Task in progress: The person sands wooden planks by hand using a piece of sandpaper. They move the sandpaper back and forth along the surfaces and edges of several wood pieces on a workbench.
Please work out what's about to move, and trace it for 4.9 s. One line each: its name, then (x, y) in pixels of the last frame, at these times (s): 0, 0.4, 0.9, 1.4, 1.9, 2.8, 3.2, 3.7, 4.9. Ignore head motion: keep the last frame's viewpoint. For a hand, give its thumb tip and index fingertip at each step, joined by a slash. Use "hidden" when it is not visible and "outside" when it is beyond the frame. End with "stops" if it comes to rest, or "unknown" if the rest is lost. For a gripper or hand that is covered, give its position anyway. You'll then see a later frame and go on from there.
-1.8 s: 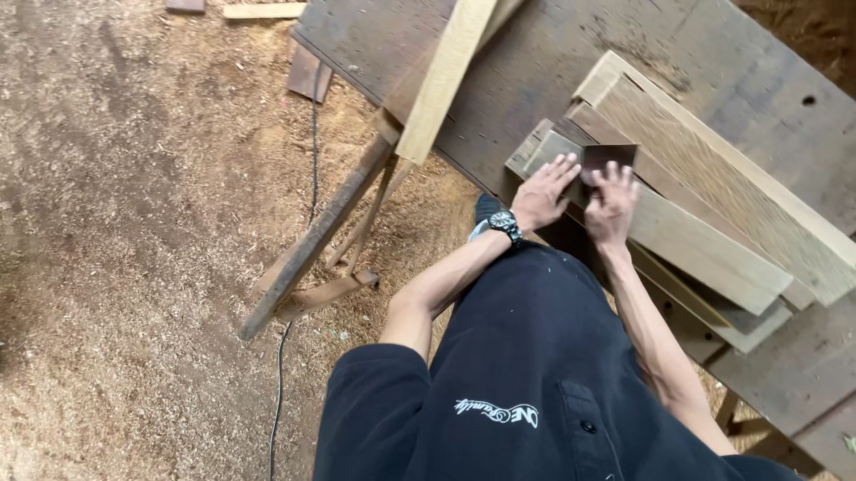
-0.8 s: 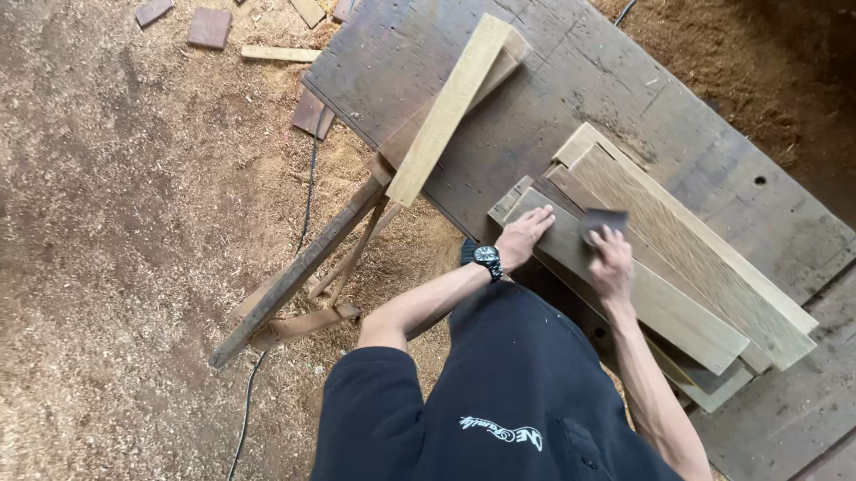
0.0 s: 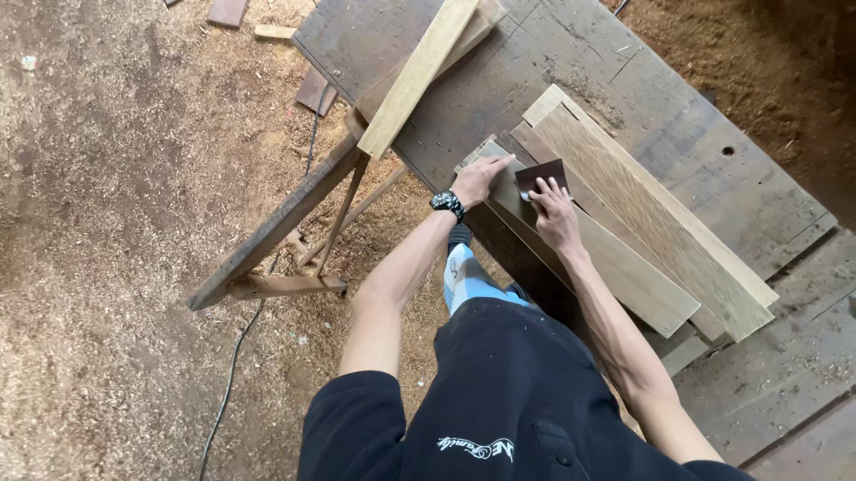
dark brown sandpaper sheet: (542, 180) (593, 225) (535, 166) (516, 154) (538, 157) (557, 157) (568, 169) (652, 244) (499, 130)
greyish flat wooden plank: (580, 238) (580, 238) (580, 238) (580, 238) (580, 238) (580, 238) (556, 200) (545, 213) (530, 182)
left hand: (485, 180)/(513, 154) (510, 207)/(510, 167) (486, 195)/(496, 157) (471, 182)/(483, 174) (468, 182)/(476, 167) (513, 179)/(490, 139) (510, 181)/(463, 140) (482, 164)/(465, 164) (470, 142)/(455, 139)
right hand: (536, 207)/(532, 198) (589, 255)/(583, 243) (536, 196)/(533, 187) (512, 182)/(509, 167) (538, 183)/(527, 166) (549, 181)/(545, 166) (572, 196)/(563, 181) (643, 261)/(646, 248) (509, 160)/(494, 146)

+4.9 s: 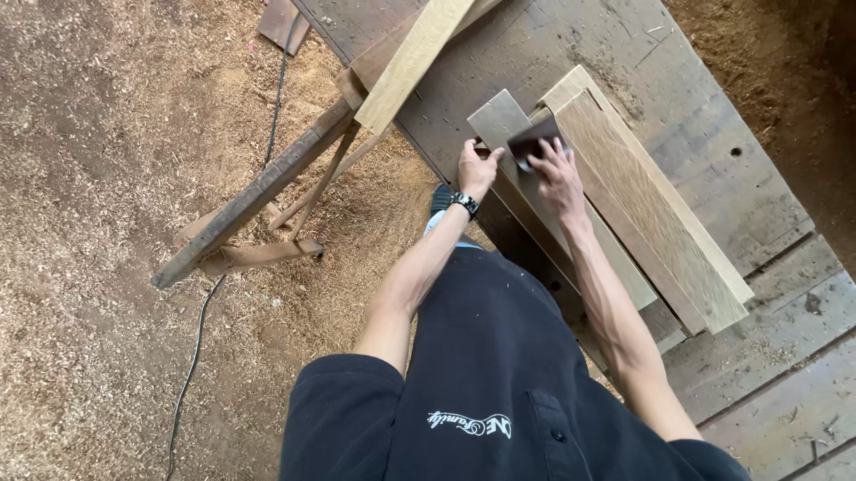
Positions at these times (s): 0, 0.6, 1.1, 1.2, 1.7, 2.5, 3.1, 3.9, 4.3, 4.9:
dark brown sandpaper sheet: (536, 143) (550, 155) (561, 181) (561, 176) (485, 89) (523, 140) (549, 184) (473, 83) (488, 121) (485, 102)
greyish flat wooden plank: (562, 200) (554, 181) (547, 185) (546, 186) (542, 190) (541, 192) (538, 191) (542, 212) stops
left hand: (501, 149)/(482, 141) (492, 133)/(472, 127) (493, 135)/(476, 132) (493, 137)/(476, 133) (489, 142)/(473, 136) (490, 142)/(473, 137) (486, 136)/(470, 131) (485, 150)/(470, 146) stops
right hand: (544, 177)/(529, 159) (548, 182)/(541, 170) (569, 209)/(555, 195) (569, 206)/(554, 192) (493, 114)/(482, 103) (536, 166)/(519, 151) (565, 208)/(547, 195) (484, 105)/(472, 96) (500, 151)/(487, 136) (478, 119)/(472, 110)

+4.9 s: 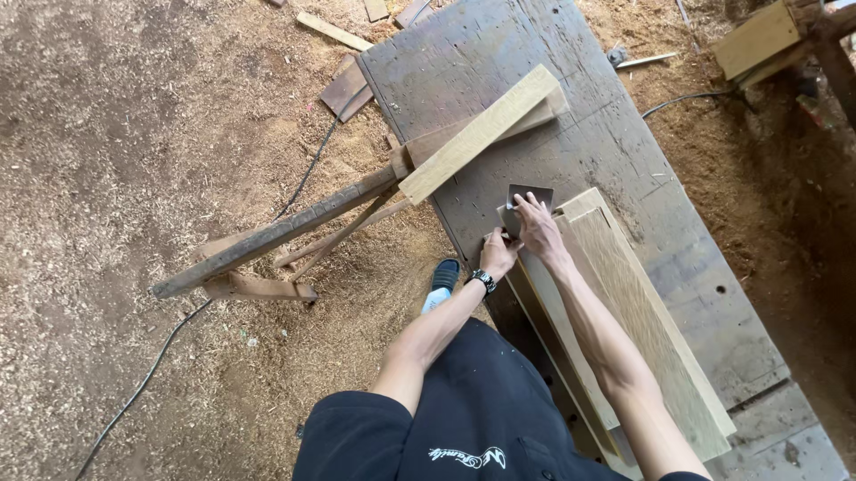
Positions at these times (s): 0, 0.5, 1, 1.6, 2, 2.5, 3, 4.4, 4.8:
dark brown sandpaper sheet: (530, 202) (587, 318) (566, 238) (525, 196) (523, 193) (537, 208) (524, 196) (531, 213) (549, 211)
right hand: (520, 214)/(516, 206) (572, 337)/(569, 329) (549, 264)/(544, 246) (529, 224)/(513, 209) (508, 206)/(504, 198) (529, 230)/(519, 216) (513, 213)/(507, 204) (527, 241)/(520, 227) (534, 228)/(526, 211)

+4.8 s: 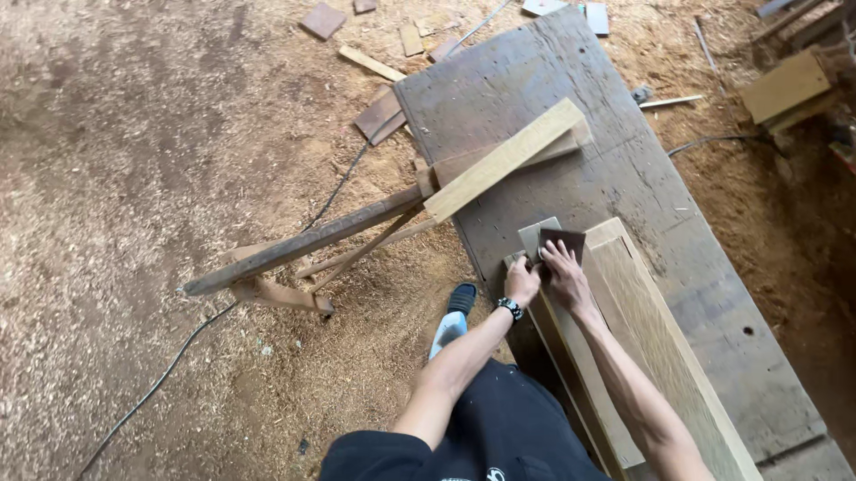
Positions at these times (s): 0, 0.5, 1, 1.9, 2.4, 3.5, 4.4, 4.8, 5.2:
dark brown sandpaper sheet: (560, 246) (543, 239) (533, 241) (532, 253) (527, 233) (517, 208) (512, 204) (520, 223) (524, 218)
greyish flat wooden plank: (591, 342) (594, 359) (587, 359) (568, 319) stops
left hand: (540, 262)/(529, 255) (537, 278)/(527, 262) (539, 277)/(525, 262) (518, 267)/(537, 251) (524, 255)/(530, 238) (515, 224)/(518, 209) (514, 225)/(517, 211) (518, 242)/(522, 229) (518, 235)/(523, 222)
right hand: (544, 261)/(538, 243) (531, 256)/(519, 243) (526, 259)/(512, 245) (540, 284)/(541, 269) (537, 317)/(562, 294) (530, 307)/(560, 283) (531, 305)/(559, 280) (531, 298)/(559, 274) (531, 295)/(560, 271)

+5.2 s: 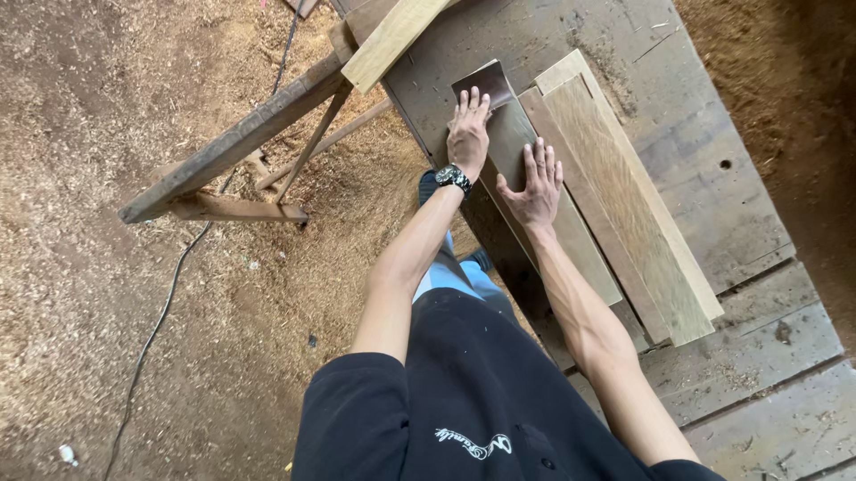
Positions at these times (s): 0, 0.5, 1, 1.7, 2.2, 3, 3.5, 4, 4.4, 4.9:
dark brown sandpaper sheet: (483, 88) (483, 99) (471, 97) (462, 84) (459, 92) (473, 69) (457, 77) (455, 96) (460, 108) (456, 98)
left hand: (479, 110)/(483, 93) (479, 120)/(484, 103) (472, 116)/(472, 100) (468, 101)/(463, 86) (461, 119)/(460, 98) (462, 87)/(469, 78) (466, 81)/(462, 69) (482, 104)/(482, 89) (489, 113)/(488, 94) (482, 104)/(481, 87)

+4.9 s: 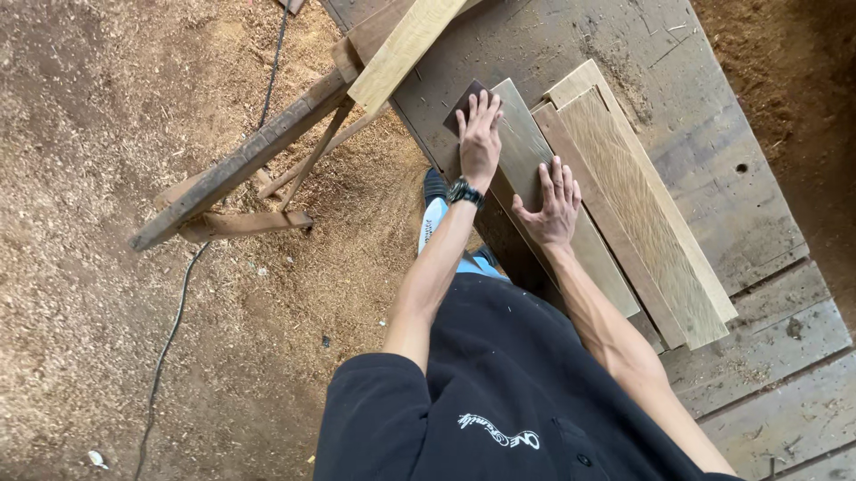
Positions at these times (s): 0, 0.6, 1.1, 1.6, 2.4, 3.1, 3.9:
dark brown sandpaper sheet: (469, 108) (466, 108) (469, 115) (492, 133) (477, 100) (481, 88) (476, 85)
left hand: (497, 114)/(495, 94) (475, 125)/(476, 106) (479, 126)/(476, 107) (499, 143)/(494, 124) (493, 125)/(497, 99) (503, 91)/(507, 84) (477, 111)/(498, 89)

